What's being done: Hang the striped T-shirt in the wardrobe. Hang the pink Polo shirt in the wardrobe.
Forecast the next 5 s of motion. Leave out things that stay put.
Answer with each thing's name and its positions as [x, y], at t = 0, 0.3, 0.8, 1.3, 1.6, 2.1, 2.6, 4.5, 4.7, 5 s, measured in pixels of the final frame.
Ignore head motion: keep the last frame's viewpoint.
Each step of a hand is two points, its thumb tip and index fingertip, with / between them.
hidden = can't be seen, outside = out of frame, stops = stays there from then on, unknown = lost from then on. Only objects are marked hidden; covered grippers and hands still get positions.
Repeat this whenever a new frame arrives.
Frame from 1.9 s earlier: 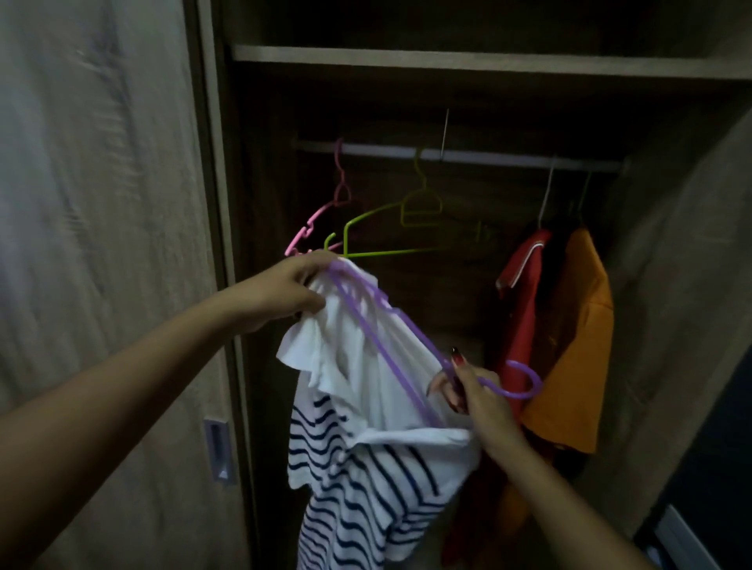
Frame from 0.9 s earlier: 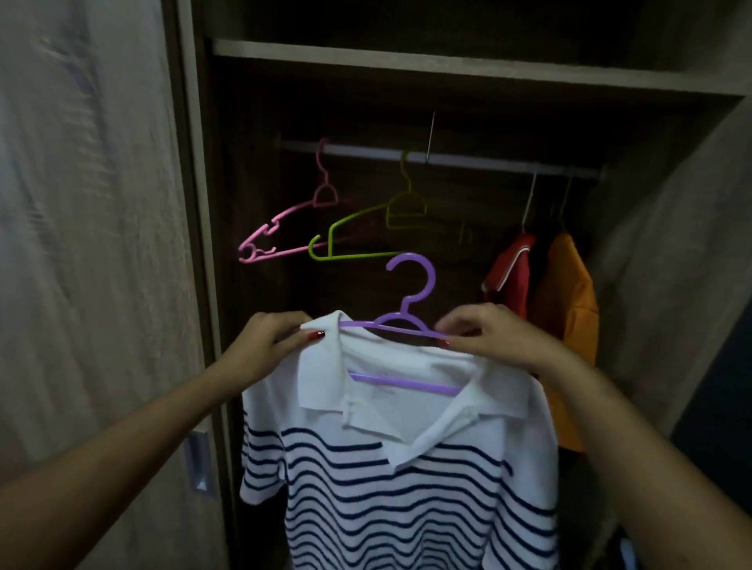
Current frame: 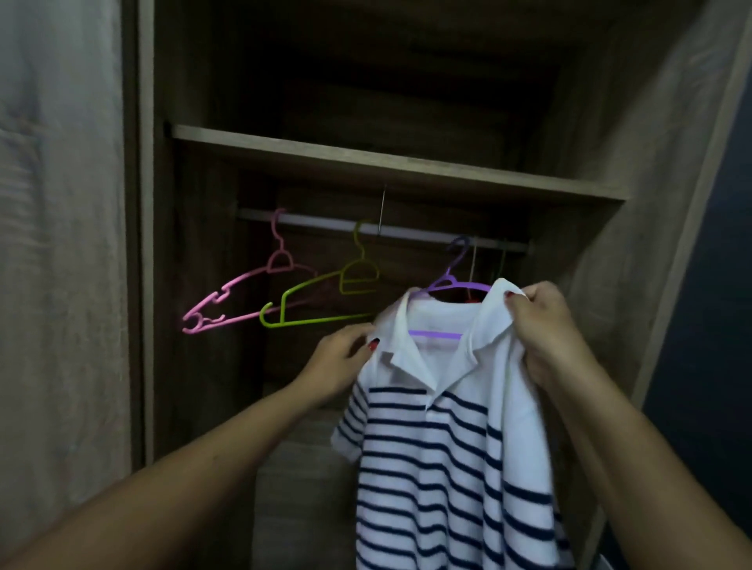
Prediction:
white and navy striped shirt: [452, 441] [424, 427] [391, 445] [295, 479] stops
purple hanger: [449, 291] [429, 278] [434, 264] hidden hidden hidden hidden hidden hidden hidden
left hand: [373, 343]/[373, 326] [349, 339]/[352, 322] [317, 373]/[325, 351] outside unknown
right hand: [512, 290]/[508, 297] [461, 280]/[467, 276] [406, 325]/[413, 309] [30, 474]/[22, 459] outside outside outside unknown

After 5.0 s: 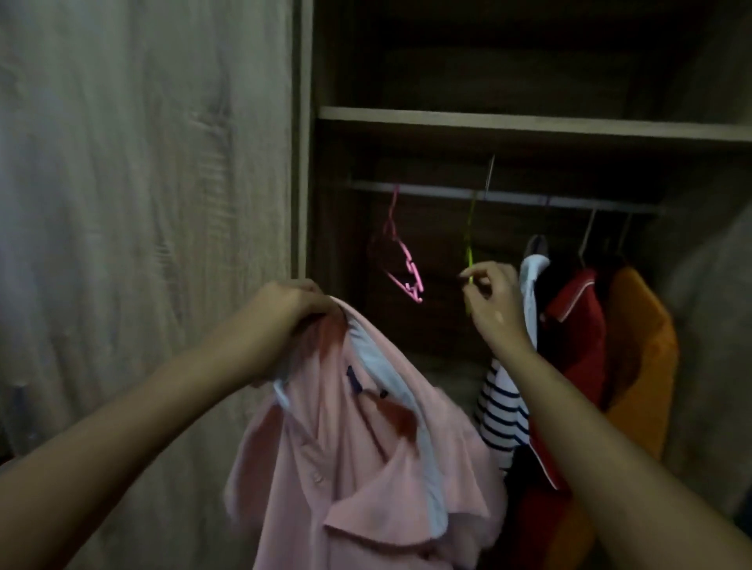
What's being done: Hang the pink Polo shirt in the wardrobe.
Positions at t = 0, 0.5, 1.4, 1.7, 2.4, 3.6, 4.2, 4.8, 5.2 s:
pink polo shirt: [358, 458] [353, 440] [384, 488] [393, 515] [416, 537] [600, 481] [519, 322] [469, 339] [534, 385]
green hanger: [470, 253] [466, 245] [502, 318] [486, 288] [429, 421] [507, 347] [514, 218] [494, 226] [524, 238]
left hand: [313, 327]/[337, 320] [335, 323]/[354, 311] [353, 335]/[369, 326] [360, 341]/[382, 328] [318, 367]/[352, 350] [401, 339]/[405, 327] [460, 330]/[463, 317] [449, 331]/[456, 313] [447, 341]/[452, 326]
right hand: [467, 286]/[460, 276] [477, 275]/[466, 254] [515, 337]/[512, 323] [481, 335]/[473, 338] [461, 415]/[455, 417] [587, 365]/[562, 372] [533, 250]/[525, 262] [501, 283]/[497, 281] [484, 321]/[476, 303]

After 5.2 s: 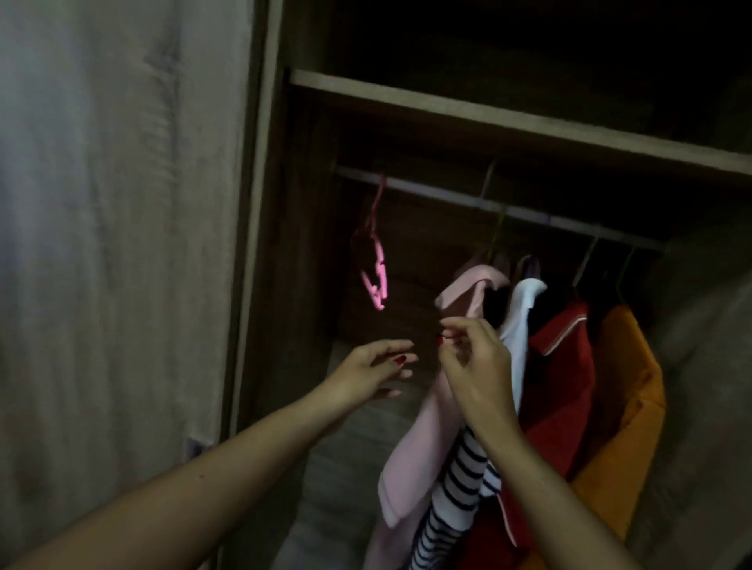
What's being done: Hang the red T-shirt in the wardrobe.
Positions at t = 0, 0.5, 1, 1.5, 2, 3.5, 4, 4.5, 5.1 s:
red shirt with yellow collar trim: hidden outside outside outside outside [319, 567] [281, 447] [183, 430] [180, 446]
pink hanger: [374, 259] [374, 259] [374, 259] [374, 259] [374, 259] [374, 259] [374, 259] [368, 254] [371, 295]
left hand: [403, 359]/[414, 342] outside outside outside outside [296, 456]/[270, 469] [225, 316]/[244, 332] [196, 346]/[210, 349] [199, 332]/[238, 303]
right hand: [448, 342]/[443, 321] [88, 423]/[57, 409] outside outside outside unknown

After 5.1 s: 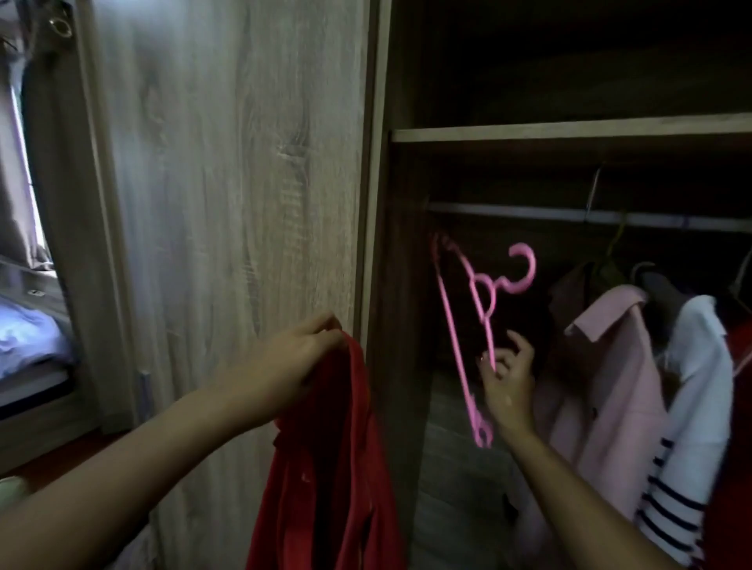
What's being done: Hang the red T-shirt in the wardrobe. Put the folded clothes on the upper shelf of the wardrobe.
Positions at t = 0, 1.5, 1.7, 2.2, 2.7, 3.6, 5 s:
red shirt with yellow collar trim: [329, 470] outside outside [441, 545] [375, 535] [531, 510] [518, 390]
pink hanger: [476, 323] [471, 443] [460, 417] [446, 398] [410, 425] [522, 336] [524, 261]
left hand: [335, 366]/[364, 339] [371, 408]/[403, 379] [374, 411]/[400, 375] [351, 377]/[361, 380] [339, 385]/[341, 387] [468, 346]/[453, 302] [497, 422]/[502, 375]
right hand: [486, 364]/[496, 342] [504, 435]/[497, 445] [496, 401]/[499, 422] [520, 368]/[519, 403] [531, 424]/[532, 443] [685, 409]/[652, 419] [555, 328]/[547, 306]

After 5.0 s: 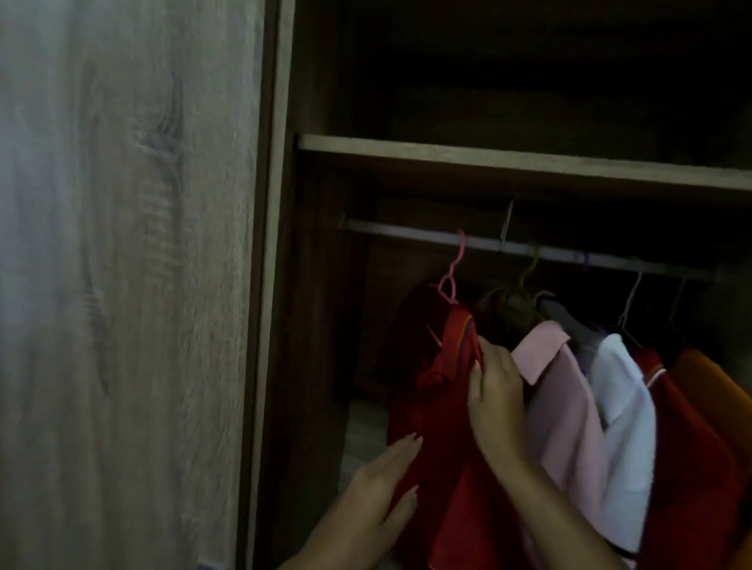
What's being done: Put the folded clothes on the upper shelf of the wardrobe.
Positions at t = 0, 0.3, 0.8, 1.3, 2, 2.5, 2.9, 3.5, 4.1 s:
pink hanger: [449, 294] [427, 299] hidden hidden hidden hidden hidden hidden hidden
left hand: [422, 484]/[427, 425] [327, 535]/[329, 473] unknown
right hand: [479, 367]/[471, 342] [384, 433]/[372, 409] outside outside outside outside outside outside unknown

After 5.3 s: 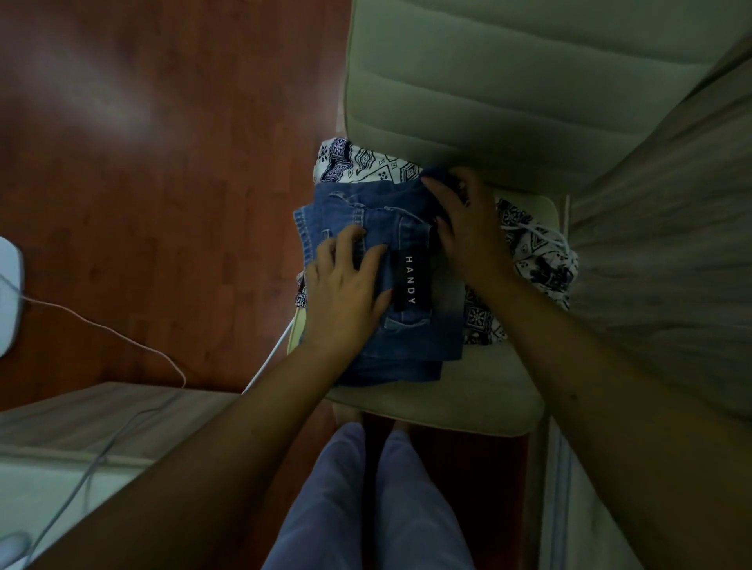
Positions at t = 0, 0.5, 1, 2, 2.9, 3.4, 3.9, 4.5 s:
blue jeans: [388, 276] [379, 268] [389, 270] [402, 269] [438, 277] hidden hidden hidden
black and white patterned pants: [523, 253] [523, 253] [523, 253] [578, 234] hidden outside [668, 169] [453, 257]
left hand: [390, 289]/[378, 242] [345, 262]/[312, 239] [354, 263]/[342, 257] [355, 263]/[347, 252] [401, 261]/[356, 259] [534, 211]/[528, 232] [290, 184]/[321, 213] [346, 230]/[373, 252]
right hand: [443, 216]/[435, 177] [446, 255]/[453, 254] [427, 264]/[426, 254] [640, 225]/[618, 221] unknown

